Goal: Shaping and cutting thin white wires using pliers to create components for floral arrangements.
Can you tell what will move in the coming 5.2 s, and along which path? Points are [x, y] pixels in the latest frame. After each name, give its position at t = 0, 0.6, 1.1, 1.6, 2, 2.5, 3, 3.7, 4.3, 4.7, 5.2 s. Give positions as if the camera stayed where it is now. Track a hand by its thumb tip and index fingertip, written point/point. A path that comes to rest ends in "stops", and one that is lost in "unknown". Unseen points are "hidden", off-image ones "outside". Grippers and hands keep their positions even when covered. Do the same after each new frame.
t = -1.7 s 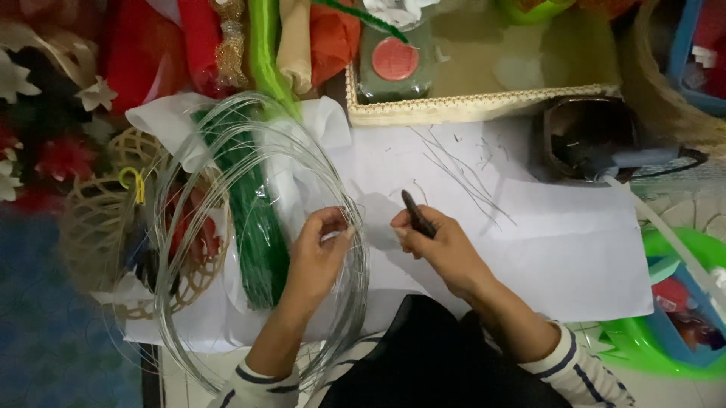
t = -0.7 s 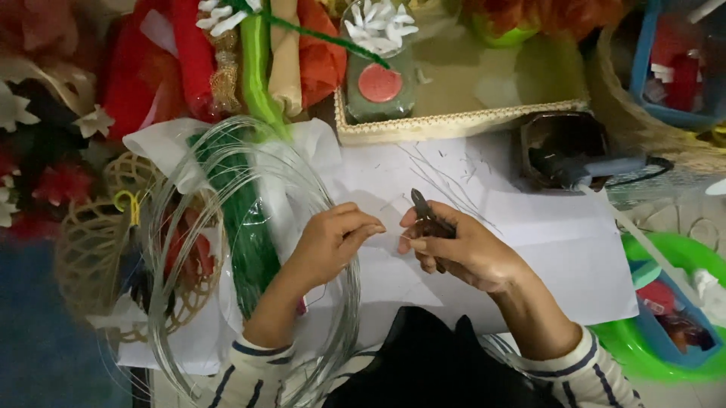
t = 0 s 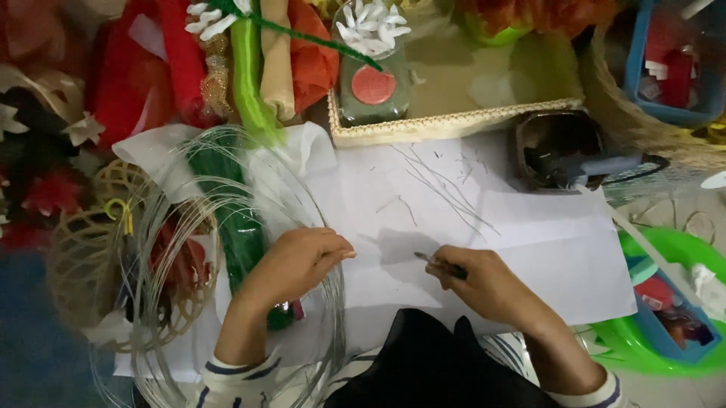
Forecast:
small dark pliers: [445, 266] [428, 232] [432, 217] [410, 233] [428, 199] [439, 192] [470, 180] [463, 183] [462, 179] [462, 181] [473, 183]
short thin white wire piece: hidden hidden hidden hidden [402, 210] [423, 197] [430, 193] [429, 188] [424, 177] [423, 178] [442, 168]
left hand: [348, 246]/[354, 258] [383, 247]/[387, 258] [362, 221]/[377, 228] [360, 217]/[376, 216] [372, 229]/[387, 214] [373, 243]/[392, 230] [371, 235]/[384, 235] [367, 235]/[380, 238] [365, 228]/[379, 235] stops
right hand: [440, 272]/[432, 274] [435, 241]/[420, 230] [436, 226]/[420, 215] [409, 236]/[401, 230] [413, 194]/[401, 197] [423, 194]/[415, 203] [452, 178]/[443, 179] [459, 199]/[471, 194] [457, 196]/[471, 185] [465, 194]/[472, 194] [469, 193]/[473, 192]

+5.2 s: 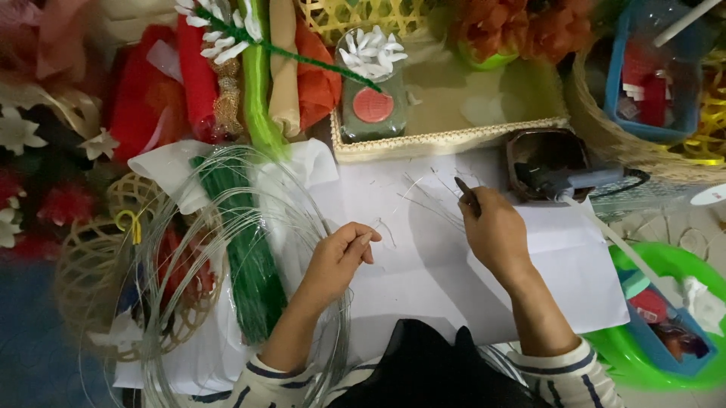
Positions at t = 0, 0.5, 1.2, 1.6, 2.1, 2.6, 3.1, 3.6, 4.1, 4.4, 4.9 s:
small dark pliers: [467, 195] [436, 224] [421, 219] [418, 218] [444, 212] [469, 221] [474, 210] [386, 240] [412, 235] [405, 247] [396, 248]
short thin white wire piece: [438, 181] [423, 198] [408, 233] [402, 238] [421, 203] [428, 202] [433, 199] hidden hidden hidden hidden
right hand: [464, 204]/[468, 204] [418, 230]/[418, 232] [401, 226]/[403, 229] [398, 224]/[402, 227] [424, 222]/[430, 222] [464, 231]/[471, 228] [475, 225]/[484, 220] [380, 246]/[378, 231] [402, 241]/[408, 228] [396, 249]/[392, 251] [394, 254]/[390, 249]

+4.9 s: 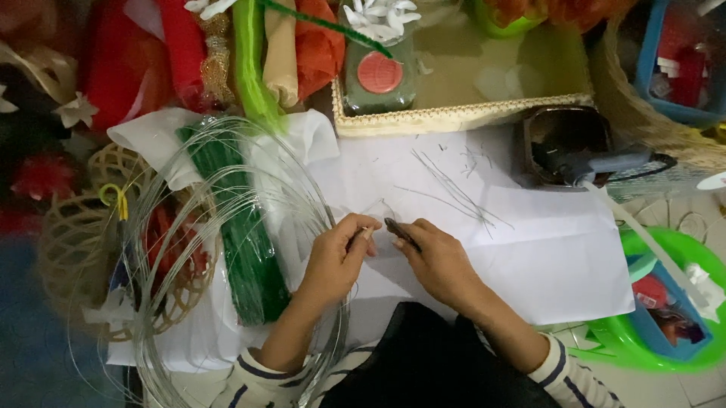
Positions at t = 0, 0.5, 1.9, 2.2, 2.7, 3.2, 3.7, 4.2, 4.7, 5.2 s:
small dark pliers: [400, 232] [391, 228] [396, 232] [392, 229] [389, 225] [388, 235] [384, 218] [387, 228] [387, 217] [394, 229]
right hand: [398, 239]/[394, 232] [398, 240]/[396, 230] [393, 232]/[391, 243] [394, 234]/[398, 252] [386, 233]/[400, 245] [393, 235]/[407, 265] [383, 223]/[400, 230] [392, 224]/[405, 256] [384, 226]/[398, 240] [396, 229]/[410, 252]

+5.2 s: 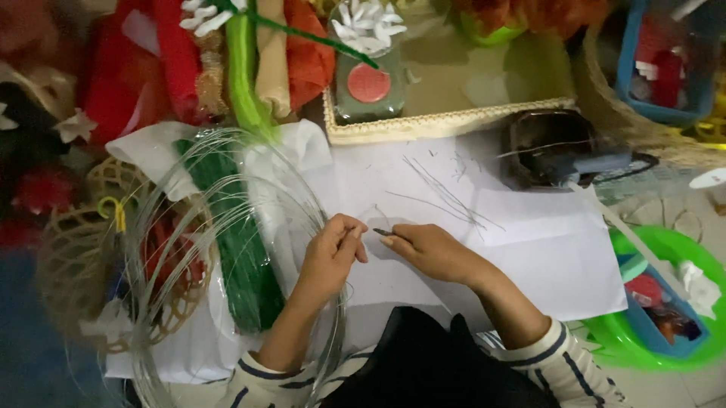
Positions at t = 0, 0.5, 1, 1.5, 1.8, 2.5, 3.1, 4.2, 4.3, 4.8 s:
small dark pliers: [387, 233] [489, 196] [497, 177] [463, 230] [474, 246] [362, 254] [351, 261] [363, 237] stops
left hand: [355, 230]/[366, 233] [355, 232]/[368, 234] [361, 234]/[372, 236] [359, 236]/[370, 235] [357, 245]/[367, 241] [342, 240]/[351, 240] [335, 245]/[341, 249] [308, 260]/[323, 264] [305, 258]/[319, 263] [315, 260]/[323, 266]
right hand: [389, 234]/[403, 256] [477, 190]/[469, 176] [491, 169]/[501, 145] [446, 230]/[442, 210] [471, 253]/[466, 241] [341, 274]/[340, 258] [322, 278]/[327, 268] [346, 256]/[348, 241] [346, 258]/[346, 249] [350, 251]/[353, 247]

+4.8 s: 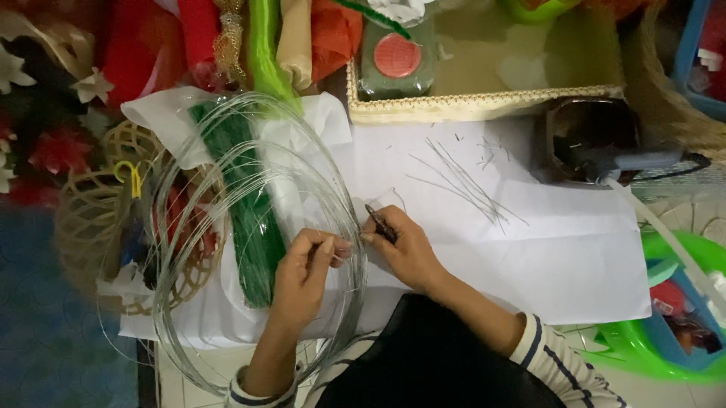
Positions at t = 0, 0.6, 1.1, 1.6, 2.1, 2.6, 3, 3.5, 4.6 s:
left hand: [330, 240]/[338, 247] [341, 247]/[348, 251] [351, 255]/[355, 258] [353, 239]/[358, 246] [338, 244]/[349, 254] [339, 258]/[357, 254] [326, 251]/[339, 250] [320, 252]/[335, 248] [319, 241]/[330, 248]

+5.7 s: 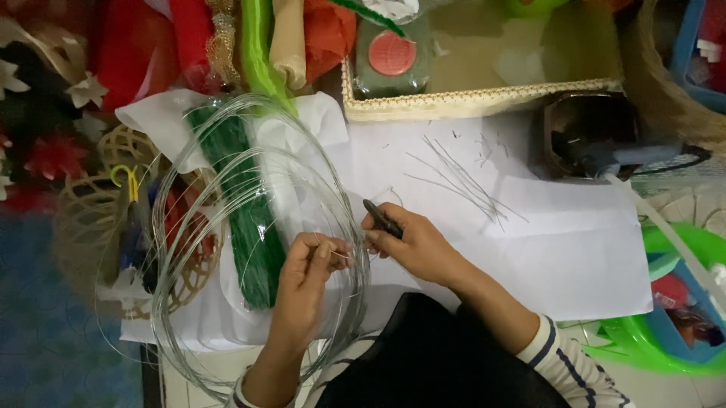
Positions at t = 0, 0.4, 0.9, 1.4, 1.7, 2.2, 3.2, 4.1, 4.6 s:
small dark pliers: [383, 220] [384, 224] [381, 228] [378, 230] [379, 229] [379, 230] [382, 237] [373, 232] [371, 234]
left hand: [326, 247]/[337, 249] [333, 251]/[341, 252] [343, 257]/[347, 256] [343, 258]/[346, 258] [345, 258]/[350, 261] [350, 262]/[353, 269] [340, 257]/[344, 259] [336, 254]/[340, 257] [339, 250]/[342, 254]
right hand: [373, 232]/[367, 231] [369, 242]/[362, 240] [376, 251]/[365, 244] [368, 245]/[372, 249] [367, 246]/[363, 246] [367, 243]/[366, 248] [367, 237]/[363, 244] [356, 245]/[361, 249] [348, 251]/[351, 251]

